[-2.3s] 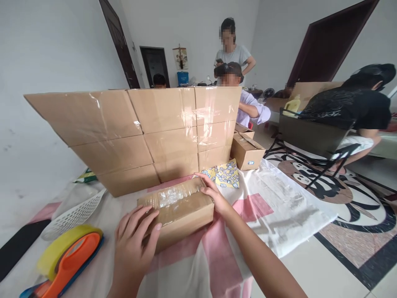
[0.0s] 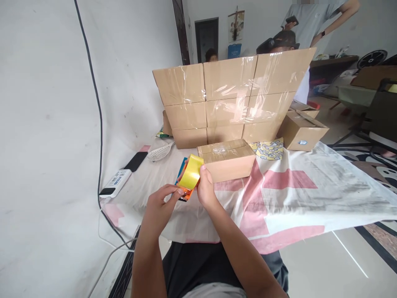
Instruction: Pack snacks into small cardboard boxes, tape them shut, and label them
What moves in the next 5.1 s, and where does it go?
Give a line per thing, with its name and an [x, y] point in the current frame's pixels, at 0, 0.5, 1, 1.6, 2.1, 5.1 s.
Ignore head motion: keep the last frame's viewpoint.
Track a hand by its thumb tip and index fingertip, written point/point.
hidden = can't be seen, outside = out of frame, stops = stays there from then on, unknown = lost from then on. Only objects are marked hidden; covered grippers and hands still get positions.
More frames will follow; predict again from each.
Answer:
orange and blue tape dispenser with yellow roll: [189, 176] [184, 183] [186, 182] [181, 185] [180, 192] hidden
strip of clear tape: hidden hidden [184, 227] [175, 234] [178, 251] [137, 219]
left hand: [182, 190]/[184, 194] [183, 198]/[183, 199] [182, 217]/[175, 220] [175, 225]/[174, 229] [174, 245]/[174, 257] [142, 206]/[143, 210]
right hand: [202, 162]/[187, 165] [196, 158]/[180, 167] [190, 155]/[181, 164] [178, 163]/[177, 167] [176, 166]/[175, 171] unknown

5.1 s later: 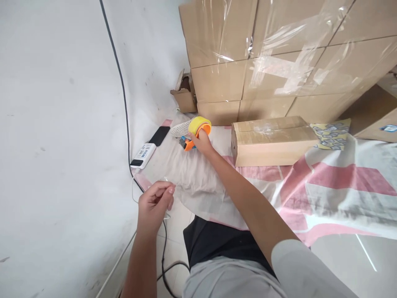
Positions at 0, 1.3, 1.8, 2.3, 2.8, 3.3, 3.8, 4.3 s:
small cardboard box: [273, 142] [273, 142] [272, 139] [270, 134] [249, 135] [249, 133] stops
strip of clear tape: [167, 199] [289, 131] [265, 127] [262, 125] [253, 123] [256, 120] [261, 121] [260, 120]
left hand: [171, 187]/[172, 190] [246, 173]/[243, 180] [269, 150]/[272, 139] [273, 147]/[274, 134] [250, 146]/[255, 130] [251, 147]/[257, 126] stops

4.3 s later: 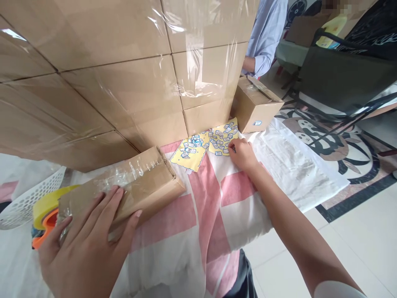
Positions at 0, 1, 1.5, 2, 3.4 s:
small cardboard box: [123, 193] [129, 192] [133, 191] [123, 194] hidden
small blue and white label sticker: hidden [225, 151] [193, 162] [172, 182] hidden
left hand: [135, 213]/[118, 188] [130, 212]/[117, 189] [132, 217]/[120, 194] [124, 212]/[111, 191] [147, 225]/[144, 213]
right hand: [231, 148]/[227, 148] [227, 151]/[222, 150] [196, 164]/[195, 165] [183, 196]/[169, 185] unknown

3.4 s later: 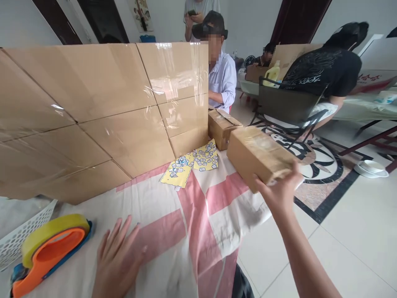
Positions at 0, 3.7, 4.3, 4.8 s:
small cardboard box: hidden [107, 215] [126, 217] [120, 227]
green and clear snack bag: hidden hidden [96, 191] [111, 201]
left hand: [139, 243]/[137, 225] outside [45, 209]/[46, 212] [66, 211]/[70, 215]

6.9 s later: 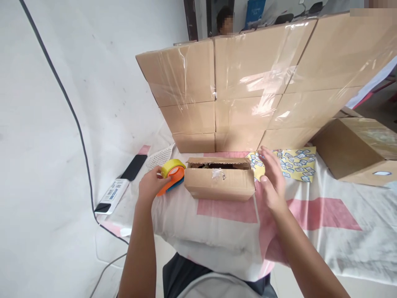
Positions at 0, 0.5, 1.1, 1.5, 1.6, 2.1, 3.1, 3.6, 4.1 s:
orange and blue tape dispenser with yellow roll: [172, 175] [160, 205] [174, 265] [185, 256] [181, 256] [180, 232] [194, 238] [175, 207] [162, 186]
strip of clear tape: hidden hidden hidden hidden hidden hidden hidden [150, 264] [161, 245]
left hand: [171, 176]/[165, 173] [164, 214]/[147, 210] [161, 268]/[165, 253] [177, 279]/[179, 284] [175, 286]/[178, 287] [183, 269]/[167, 239] [173, 265]/[175, 265] [130, 271]/[134, 265] [151, 240]/[156, 238]
right hand: [262, 173]/[262, 151] [175, 227]/[164, 213] [183, 252]/[167, 239] [190, 250]/[189, 249] [189, 246]/[187, 247] [184, 212]/[187, 225] [192, 214]/[192, 223] unknown

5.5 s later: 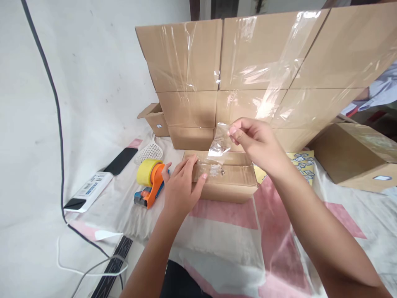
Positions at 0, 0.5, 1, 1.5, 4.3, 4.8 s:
small cardboard box: [220, 176] [220, 176] [220, 175] [213, 177] [204, 184] [295, 228]
strip of clear tape: [220, 141] [217, 163] [215, 162] [214, 172] [204, 178] [323, 215]
left hand: [202, 173]/[198, 157] [203, 182]/[208, 173] [222, 184]/[225, 172] [210, 191]/[215, 189] [169, 183]/[163, 170] [231, 216]/[220, 189]
right hand: [225, 130]/[230, 141] [215, 160]/[216, 158] [218, 159]/[223, 151] [295, 158]/[293, 159] [239, 215]/[233, 183] outside

